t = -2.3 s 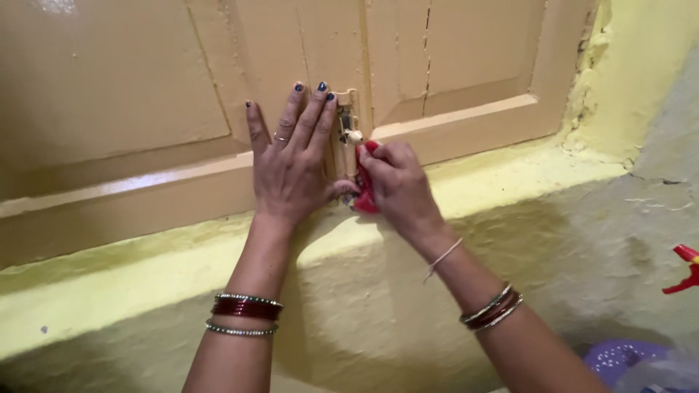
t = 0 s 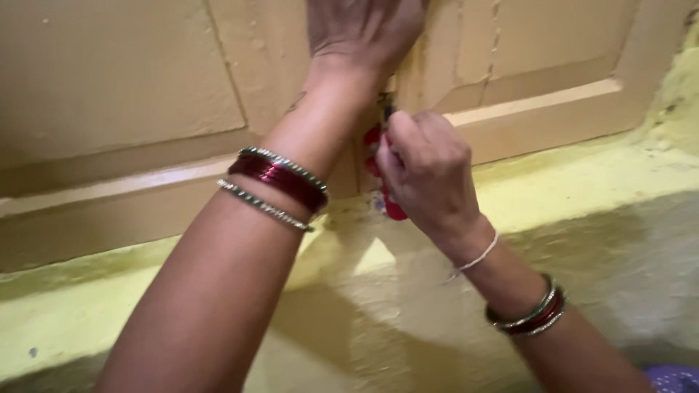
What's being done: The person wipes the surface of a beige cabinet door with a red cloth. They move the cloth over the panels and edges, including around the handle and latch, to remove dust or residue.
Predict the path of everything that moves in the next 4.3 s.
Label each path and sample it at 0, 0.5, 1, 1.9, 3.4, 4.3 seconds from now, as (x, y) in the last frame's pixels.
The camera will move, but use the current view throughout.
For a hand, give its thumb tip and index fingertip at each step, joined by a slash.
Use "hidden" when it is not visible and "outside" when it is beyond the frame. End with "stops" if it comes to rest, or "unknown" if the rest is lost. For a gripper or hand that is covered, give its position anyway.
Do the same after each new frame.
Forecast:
red cloth: (384, 177) (396, 163) (433, 157) (329, 4) (388, 133) outside
right hand: (386, 132)/(405, 134) (375, 137)/(397, 142) (425, 102)/(441, 101) (374, 24)/outside (377, 130)/(395, 109) outside

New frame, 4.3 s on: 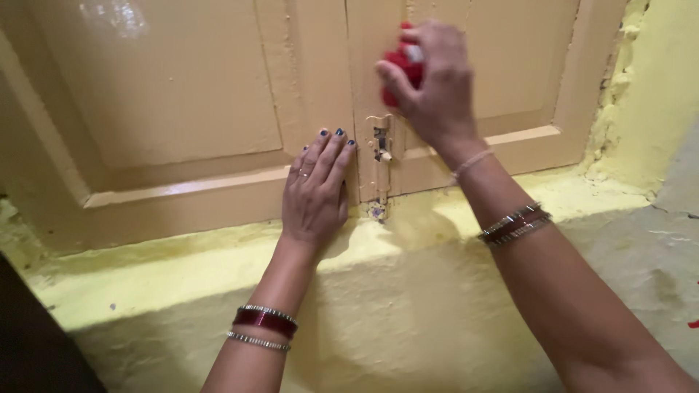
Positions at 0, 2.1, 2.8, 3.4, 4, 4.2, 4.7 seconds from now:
red cloth: (403, 68) outside outside (424, 138) (443, 141) (559, 131) (487, 135)
left hand: (336, 177)/(349, 141) (311, 168)/(270, 128) (354, 155)/(321, 102) (369, 69)/(350, 13) (364, 107)/(356, 62) stops
right hand: (384, 72)/(407, 53) outside outside (436, 148)/(426, 126) (442, 155)/(448, 135) (541, 133)/(539, 116) (491, 146)/(490, 127)

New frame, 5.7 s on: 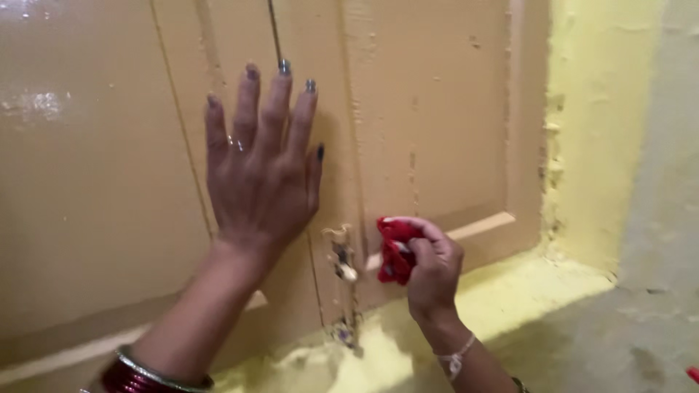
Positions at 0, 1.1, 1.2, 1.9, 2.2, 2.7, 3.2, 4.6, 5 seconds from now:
red cloth: (398, 250) outside outside outside outside outside outside outside outside
left hand: (312, 143)/(301, 90) outside outside outside outside outside outside outside outside
right hand: (414, 235)/(393, 217) outside outside outside outside outside outside outside outside

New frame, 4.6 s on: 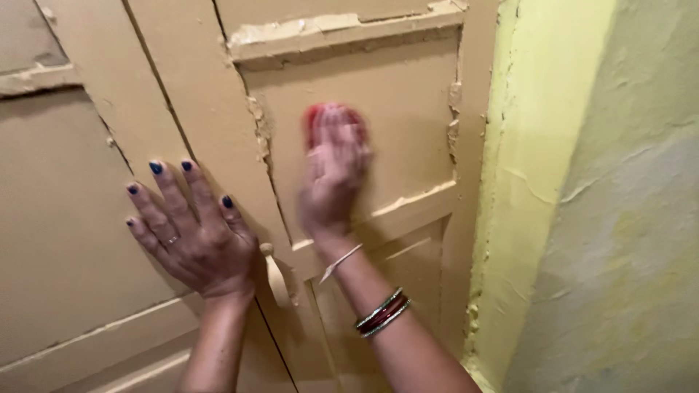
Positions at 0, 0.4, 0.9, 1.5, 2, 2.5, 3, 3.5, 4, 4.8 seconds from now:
red cloth: (331, 124) (415, 102) (434, 107) (431, 62) (285, 179) (418, 174) outside (199, 230) outside outside
left hand: (217, 195)/(182, 158) (216, 194)/(186, 159) (217, 192)/(189, 159) (219, 197)/(192, 164) (217, 196)/(190, 163) (220, 195)/(193, 163) (178, 244)/(100, 197) (155, 265)/(69, 210) outside outside
right hand: (333, 143)/(342, 110) (406, 114)/(418, 82) (426, 109)/(439, 80) (428, 72)/(443, 35) (300, 199)/(277, 173) (417, 198)/(419, 161) outside (235, 244)/(175, 242) outside outside

